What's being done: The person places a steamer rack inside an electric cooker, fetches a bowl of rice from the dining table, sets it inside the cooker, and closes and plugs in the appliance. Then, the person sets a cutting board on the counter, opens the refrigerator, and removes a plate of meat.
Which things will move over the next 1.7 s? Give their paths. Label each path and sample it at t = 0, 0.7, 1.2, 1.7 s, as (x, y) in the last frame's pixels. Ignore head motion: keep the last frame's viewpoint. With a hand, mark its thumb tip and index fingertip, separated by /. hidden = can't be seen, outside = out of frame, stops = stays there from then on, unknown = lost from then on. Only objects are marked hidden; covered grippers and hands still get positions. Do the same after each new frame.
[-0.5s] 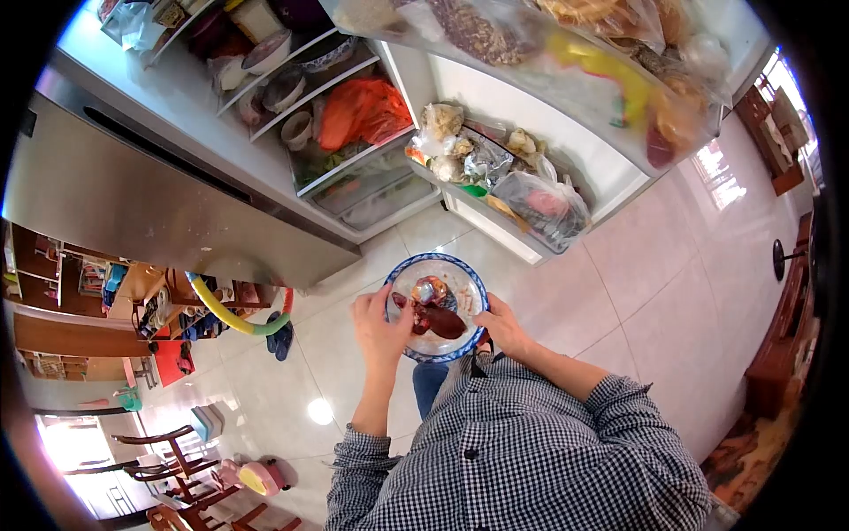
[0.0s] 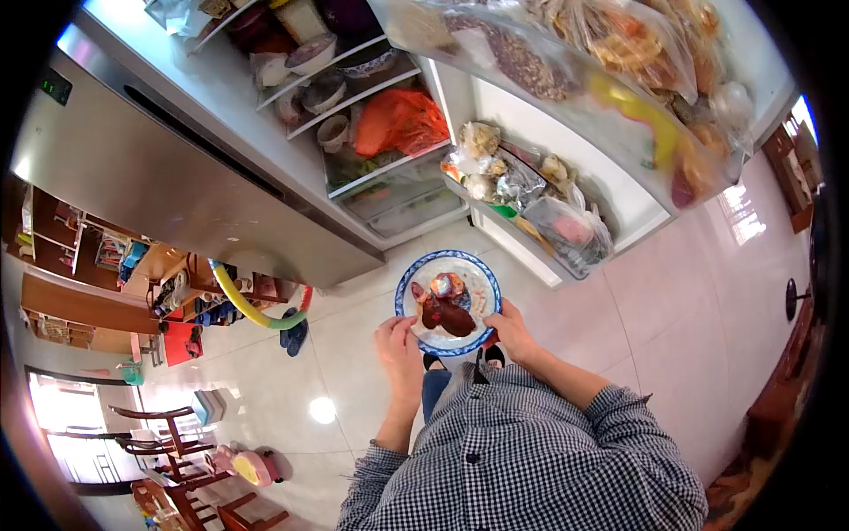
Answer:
left hand: (412, 332)/(412, 322) (419, 314)/(410, 319) (422, 315)/(414, 313) (408, 321)/(405, 311)

